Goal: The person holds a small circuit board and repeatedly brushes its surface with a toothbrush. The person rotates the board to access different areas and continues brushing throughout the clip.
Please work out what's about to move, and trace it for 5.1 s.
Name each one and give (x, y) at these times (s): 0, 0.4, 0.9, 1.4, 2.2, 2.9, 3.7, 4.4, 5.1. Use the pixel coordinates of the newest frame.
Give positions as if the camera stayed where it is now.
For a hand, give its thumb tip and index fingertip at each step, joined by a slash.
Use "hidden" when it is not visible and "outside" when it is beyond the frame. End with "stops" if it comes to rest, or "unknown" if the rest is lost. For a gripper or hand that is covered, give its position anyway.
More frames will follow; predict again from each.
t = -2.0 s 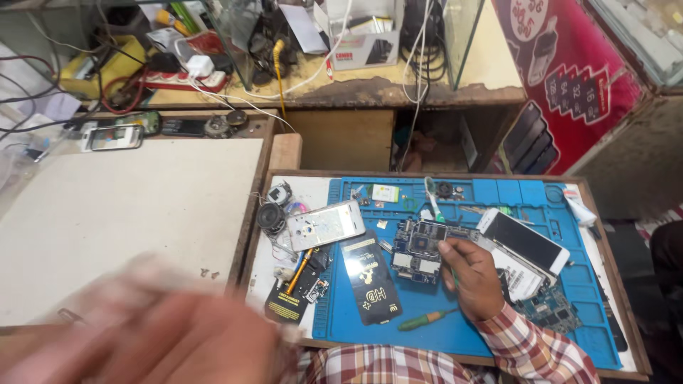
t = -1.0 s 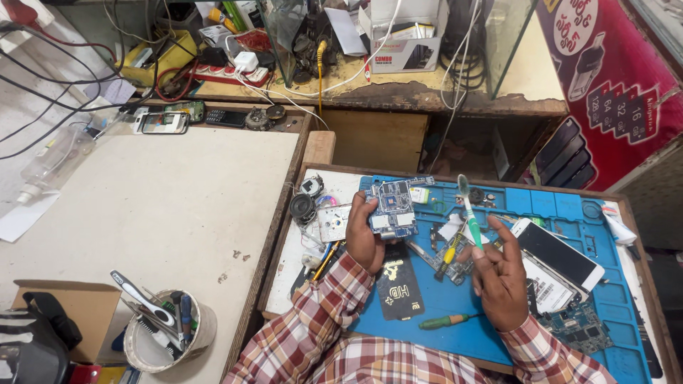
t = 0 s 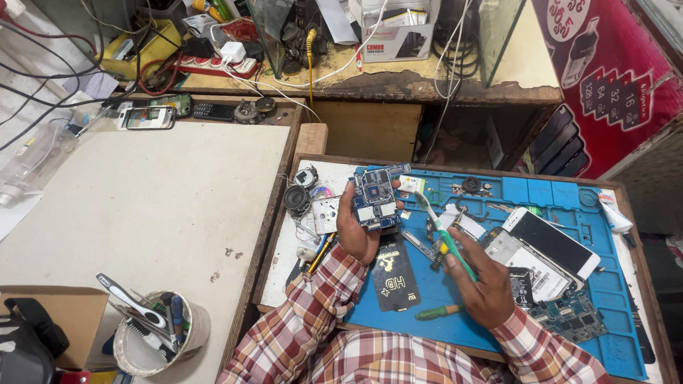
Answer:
small blue circuit board: (376, 198) (380, 200) (387, 205) (407, 211) (399, 203) (402, 213) (405, 216) (395, 200) (397, 199)
green and white toothbrush: (443, 234) (441, 235) (450, 226) (448, 226) (426, 247) (431, 236) (438, 230) (423, 243) (425, 239)
left hand: (347, 184)/(382, 177) (344, 182)/(382, 164) (355, 185)/(397, 171) (398, 220)/(411, 179) (403, 224)/(399, 176) (386, 219)/(406, 186) (386, 207)/(419, 202) (382, 206)/(402, 180) (390, 216)/(398, 173)
right hand: (452, 260)/(452, 228) (449, 262)/(450, 234) (461, 250)/(456, 226) (456, 251)/(452, 226) (445, 272)/(435, 245) (444, 264)/(438, 235) (448, 259)/(445, 230) (441, 269)/(433, 240) (443, 268)/(437, 239)

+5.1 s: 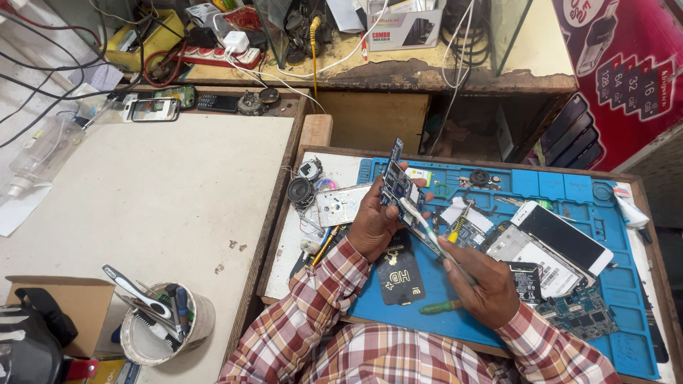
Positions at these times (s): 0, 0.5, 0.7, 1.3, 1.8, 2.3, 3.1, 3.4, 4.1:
small blue circuit board: (402, 192) (413, 202) (421, 212) (431, 227) (387, 201) (399, 208) (413, 210) (396, 193) (396, 190)
green and white toothbrush: (431, 234) (441, 236) (448, 227) (465, 218) (469, 213) (465, 214) (453, 221) (431, 234) (422, 240)
left hand: (395, 210)/(404, 166) (401, 220)/(418, 174) (410, 230)/(431, 184) (423, 244)/(445, 205) (355, 179)/(417, 184) (366, 184)/(427, 192) (388, 200)/(427, 192) (366, 184)/(411, 177) (362, 179)/(409, 177)
right hand: (450, 263)/(444, 233) (453, 261)/(448, 231) (459, 255)/(456, 224) (472, 246)/(475, 218) (475, 240)/(480, 213) (474, 239)/(476, 213) (464, 250)/(463, 221) (452, 260)/(445, 232) (445, 264)/(435, 239)

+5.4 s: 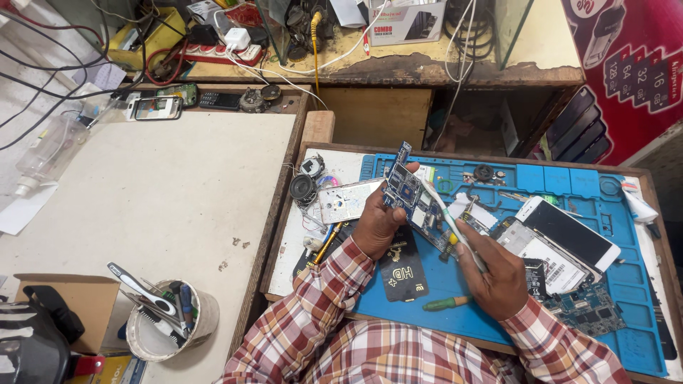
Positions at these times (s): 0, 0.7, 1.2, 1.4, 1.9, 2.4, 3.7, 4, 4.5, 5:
small blue circuit board: (412, 197) (414, 197) (414, 198) (417, 202) (418, 203) (402, 188) (404, 193) (415, 202) (409, 195) (407, 195)
green and white toothbrush: (450, 222) (444, 224) (443, 224) (446, 224) (447, 225) (443, 227) (449, 223) (453, 224) (438, 228) (439, 227)
left hand: (400, 212)/(415, 167) (415, 217)/(418, 168) (415, 219)/(419, 169) (418, 222)/(423, 172) (417, 221)/(425, 174) (398, 206)/(413, 166) (416, 223)/(407, 164) (417, 228)/(416, 169) (417, 222)/(412, 169) (415, 217)/(413, 169)

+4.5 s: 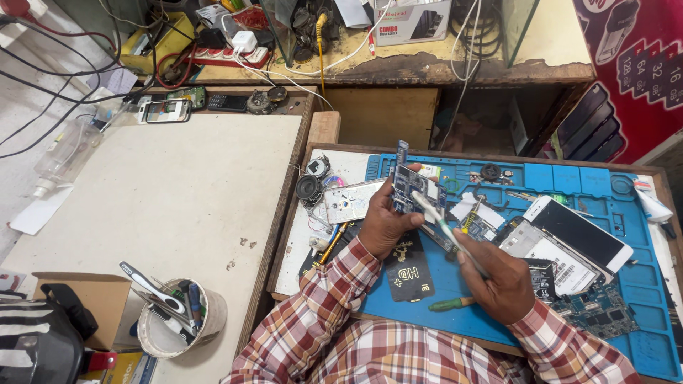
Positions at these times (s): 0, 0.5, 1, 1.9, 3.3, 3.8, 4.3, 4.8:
small blue circuit board: (415, 194) (414, 194) (420, 197) (417, 215) (416, 210) (416, 210) (419, 208) (421, 205)
green and white toothbrush: (445, 227) (447, 226) (448, 229) (474, 217) (473, 216) (467, 219) (454, 227) (452, 224)
left hand: (424, 222)/(419, 168) (422, 217)/(420, 169) (398, 208)/(434, 176) (383, 191)/(444, 199) (387, 201)/(438, 193) (385, 197)/(437, 191) (389, 197)/(436, 193) (395, 199)/(439, 190)
right hand: (464, 255)/(457, 227) (463, 256)/(459, 226) (466, 258)/(461, 229) (479, 244)/(481, 213) (478, 242)/(480, 214) (474, 245)/(476, 215) (470, 251)/(468, 223) (467, 253)/(465, 224)

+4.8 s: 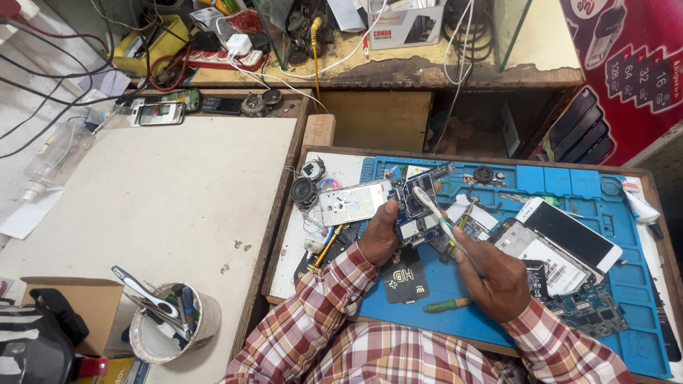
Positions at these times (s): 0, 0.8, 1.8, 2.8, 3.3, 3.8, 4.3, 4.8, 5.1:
small blue circuit board: (415, 208) (427, 212) (426, 205) (407, 194) (433, 223) (415, 210) (413, 208) (417, 207) (415, 203)
green and white toothbrush: (446, 226) (457, 222) (442, 232) (437, 232) (468, 213) (461, 218) (452, 222) (451, 222) (445, 227)
left hand: (389, 202)/(433, 193) (413, 222)/(433, 192) (417, 227)/(427, 182) (384, 194)/(416, 175) (408, 224)/(442, 206) (389, 203)/(433, 192) (384, 196)/(427, 194) (393, 195)/(432, 189) (390, 191)/(427, 183)
right hand: (461, 255)/(459, 227) (467, 249)/(465, 221) (456, 260)/(453, 230) (453, 262)/(449, 232) (474, 241)/(476, 213) (468, 245)/(470, 217) (461, 252)/(461, 223) (460, 252)/(459, 223) (457, 256)/(455, 227)

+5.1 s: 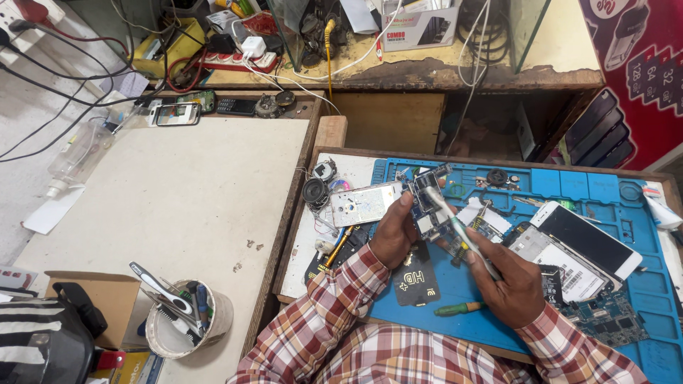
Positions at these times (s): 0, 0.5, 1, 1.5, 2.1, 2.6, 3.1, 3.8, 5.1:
small blue circuit board: (429, 204) (426, 200) (437, 209) (431, 202) (441, 214) (419, 206) stops
green and white toothbrush: (459, 228) (455, 230) (460, 229) (457, 229) (467, 224) (485, 217) (482, 218) (486, 216) (486, 215)
left hand: (404, 191)/(442, 184) (401, 187)/(440, 181) (414, 197)/(449, 185) (408, 192)/(441, 182) (417, 200)/(453, 193) (386, 184)/(445, 187) (382, 186)/(445, 189) (380, 186)/(440, 185) (380, 193)/(438, 190)
right hand: (471, 258)/(470, 229) (471, 262)/(468, 232) (472, 259)/(469, 230) (470, 259)/(468, 230) (477, 253)/(476, 224) (489, 242)/(495, 214) (486, 244)/(491, 217) (489, 244)/(494, 216) (491, 239)/(494, 212)

